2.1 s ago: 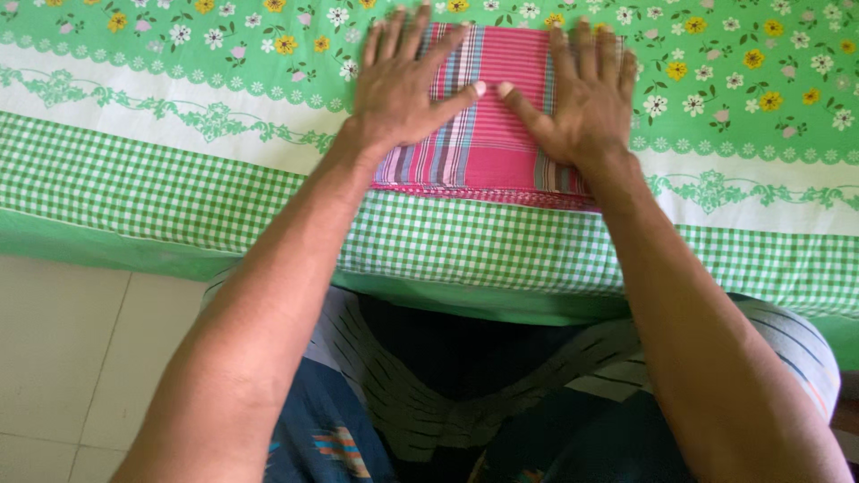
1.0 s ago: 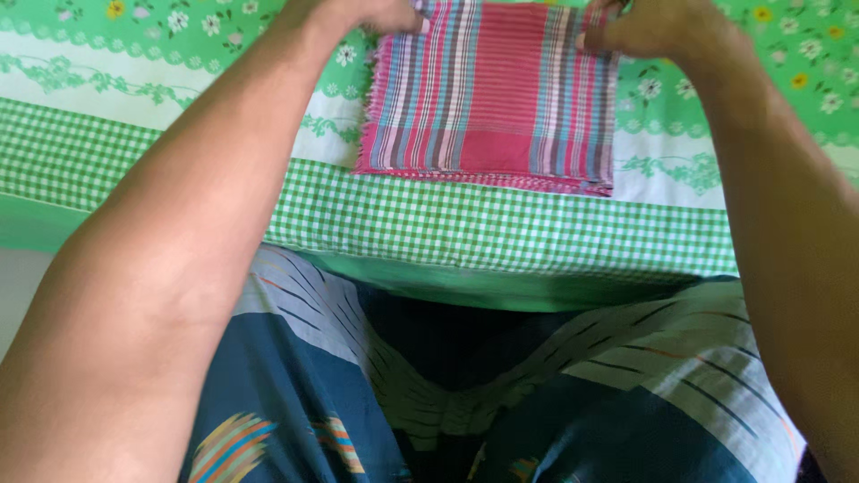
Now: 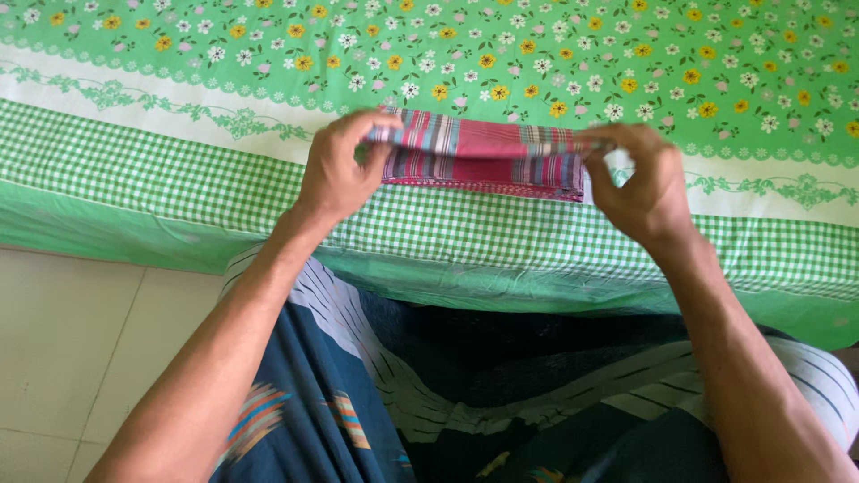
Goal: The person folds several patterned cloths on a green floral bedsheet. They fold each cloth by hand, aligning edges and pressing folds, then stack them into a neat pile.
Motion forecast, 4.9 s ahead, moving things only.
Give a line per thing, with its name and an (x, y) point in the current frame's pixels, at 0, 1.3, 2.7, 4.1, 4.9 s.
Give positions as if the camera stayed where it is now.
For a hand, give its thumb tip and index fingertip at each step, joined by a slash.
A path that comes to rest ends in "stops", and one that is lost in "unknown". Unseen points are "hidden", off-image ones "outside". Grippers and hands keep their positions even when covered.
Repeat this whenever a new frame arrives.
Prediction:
pink striped cloth: (486, 152) (492, 107) (474, 108) stops
left hand: (388, 144)/(398, 125) (476, 108)/(467, 65) (372, 165)/(387, 148) (379, 178)/(385, 177) (393, 197)/(379, 176)
right hand: (589, 156)/(581, 140) (497, 114)/(524, 62) (572, 188)/(558, 165) (562, 179)/(556, 158) (556, 162)/(553, 152)

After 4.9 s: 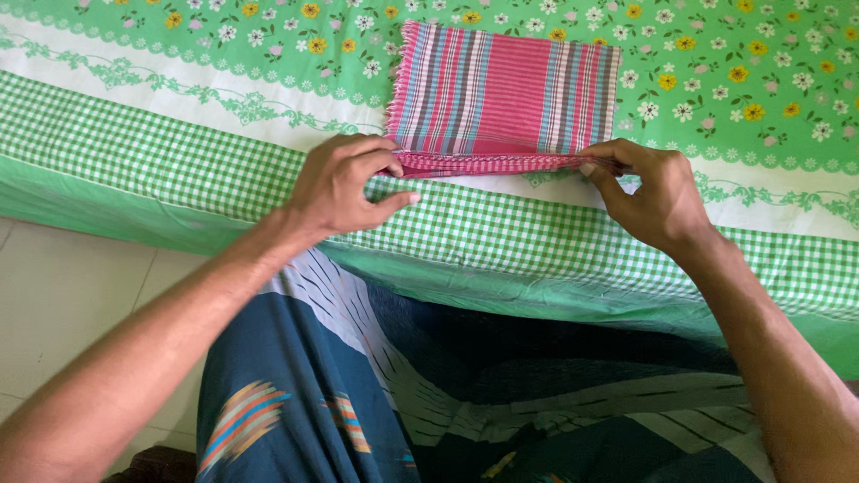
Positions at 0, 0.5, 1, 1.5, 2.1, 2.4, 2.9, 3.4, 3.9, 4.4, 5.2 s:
pink striped cloth: (505, 102) (504, 105) (509, 102) (510, 101) (509, 104) (504, 119) (504, 148) (516, 125) (509, 123) (508, 120) (510, 128)
left hand: (409, 198)/(395, 174) (421, 190)/(420, 179) (468, 191)/(462, 173) (453, 176)/(454, 171) (411, 155)/(414, 143) (398, 163)/(413, 146) (392, 149)/(399, 129) (423, 73)/(415, 57) (418, 71)/(407, 62) (417, 68)/(412, 64) (494, 100)/(501, 68)
right hand: (589, 172)/(588, 159) (591, 172)/(584, 160) (589, 167)/(590, 158) (593, 168)/(588, 159) (596, 187)/(590, 167) (606, 196)/(596, 182) (624, 186)/(614, 191) (616, 111)/(625, 95) (607, 102)/(614, 95) (615, 104)/(621, 96) (505, 113)/(519, 63)

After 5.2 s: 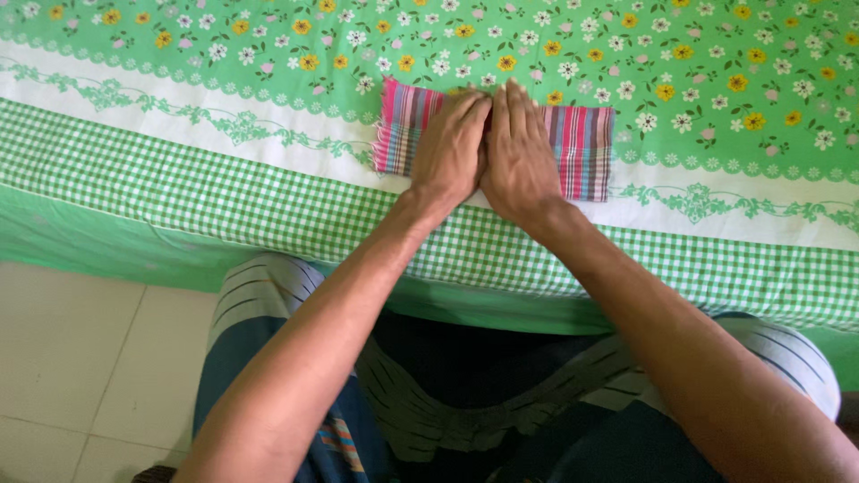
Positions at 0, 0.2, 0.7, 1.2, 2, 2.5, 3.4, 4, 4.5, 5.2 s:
pink striped cloth: (493, 140) (493, 140) (493, 140) (493, 140) (493, 140) (493, 140) (493, 140) (495, 143) (521, 132) (500, 16)
left hand: (481, 120)/(487, 89) (483, 127)/(485, 89) (485, 145)/(467, 87) (476, 133)/(441, 64) (503, 127)/(493, 81) (471, 147)/(446, 78) (421, 111)/(398, 73) (397, 99)/(396, 68) (453, 118)/(408, 72) (468, 20)/outside
right hand: (492, 131)/(504, 84) (489, 134)/(519, 89) (487, 156)/(530, 98) (565, 155)/(616, 100) (509, 131)/(516, 80) (520, 141)/(548, 88) (534, 151)/(574, 104) (548, 140)/(577, 112) (562, 121)/(579, 114) outside

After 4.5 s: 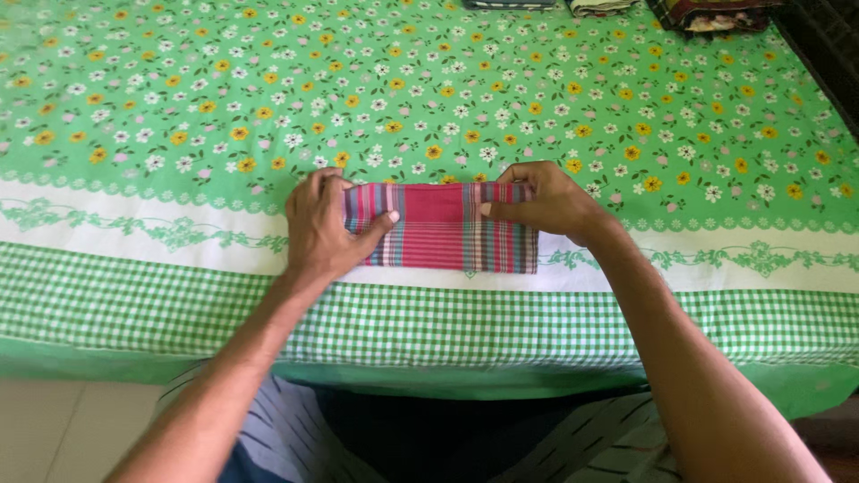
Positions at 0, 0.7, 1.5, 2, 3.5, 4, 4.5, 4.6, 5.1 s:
pink striped cloth: (436, 225) (418, 163) (421, 188) stops
maroon and yellow checked cloth: (715, 13) (715, 13) (715, 13) (681, 9) outside outside outside (492, 13) (469, 54)
left hand: (392, 218)/(350, 184) (399, 142)/(385, 127) (496, 42)/(458, 73) (496, 39)/(458, 55) (474, 87)/(435, 99) outside/(430, 37) outside/(368, 48) (367, 7)/(366, 57) (343, 97)/(340, 117)
right hand: (483, 214)/(498, 207) (535, 94)/(536, 92) (531, 20)/(538, 18) outside/(719, 14) outside outside (624, 15)/(606, 56) (602, 44)/(590, 83) (575, 95)/(580, 131)

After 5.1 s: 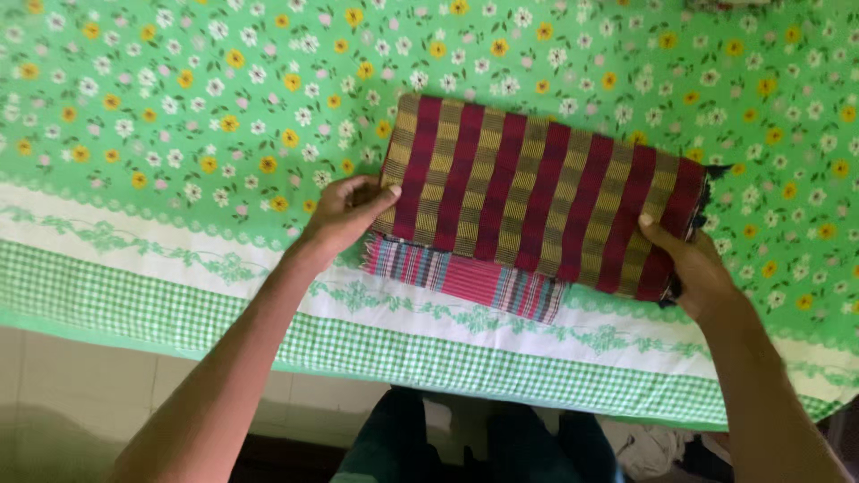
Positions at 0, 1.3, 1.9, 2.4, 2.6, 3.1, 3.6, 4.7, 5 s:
pink striped cloth: (463, 279) (463, 279) (458, 283) (452, 289) (447, 300) (439, 385) (519, 364) (481, 277) (488, 272)
maroon and yellow checked cloth: (537, 199) (496, 416) outside stops
black and beige checked cloth: hidden (478, 420) (443, 467) stops
left hand: (397, 201)/(394, 202) (387, 216)/(389, 208) (384, 269)/(378, 263) (377, 255)/(378, 253) (370, 266)/(371, 266) (338, 367)/(342, 349) (390, 322)/(395, 318) (401, 236)/(400, 212) (389, 222)/(376, 204)
right hand: (647, 225)/(646, 221) (636, 285)/(648, 272) (560, 333)/(578, 317) (520, 338)/(508, 322) (526, 353)/(512, 335) (526, 407)/(522, 394) (625, 392)/(617, 397) (548, 314)/(543, 302) (552, 308)/(572, 286)

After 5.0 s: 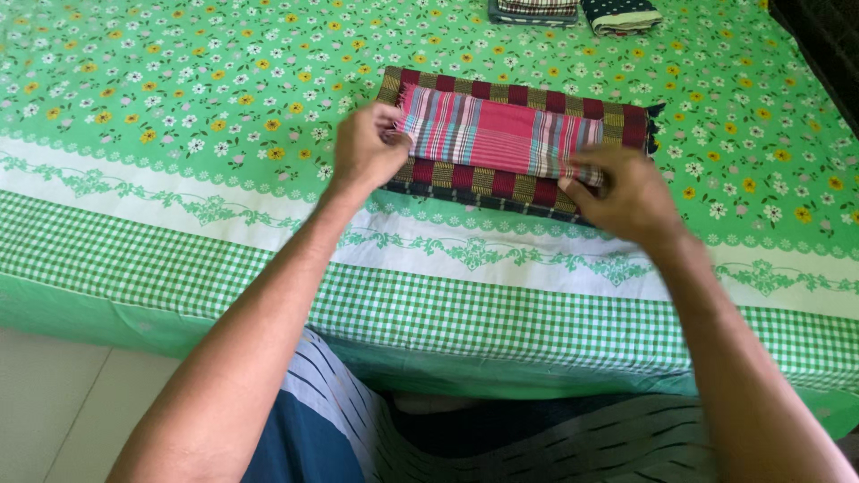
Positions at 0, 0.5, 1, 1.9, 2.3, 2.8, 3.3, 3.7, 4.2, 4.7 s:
pink striped cloth: (499, 134) (506, 130) (489, 177) (488, 188) (493, 189) (767, 214) (759, 251) stops
maroon and yellow checked cloth: (510, 177) (515, 171) (501, 213) (505, 225) (502, 226) (508, 194) (505, 195) (540, 210) (526, 163) (651, 119)
black and beige checked cloth: (486, 203) (511, 203) (501, 263) (486, 271) (500, 271) (500, 271) (500, 271) (500, 271) (436, 230) (377, 232)
left hand: (404, 136)/(395, 117) (406, 124)/(393, 142) (378, 179)/(380, 182) (370, 186)/(358, 193) (386, 191)/(360, 204) (383, 192)/(366, 201) (372, 177)/(363, 186) (405, 131)/(400, 128) (378, 212)/(365, 217) (278, 193)/(265, 184)
right hand: (572, 184)/(582, 160) (626, 156)/(632, 172) (611, 201)/(625, 204) (519, 269)/(529, 204) (601, 201)/(562, 184) outside/(845, 208) (761, 229)/(784, 199) (421, 252)/(464, 144) (488, 108)/(495, 99) (629, 5)/outside

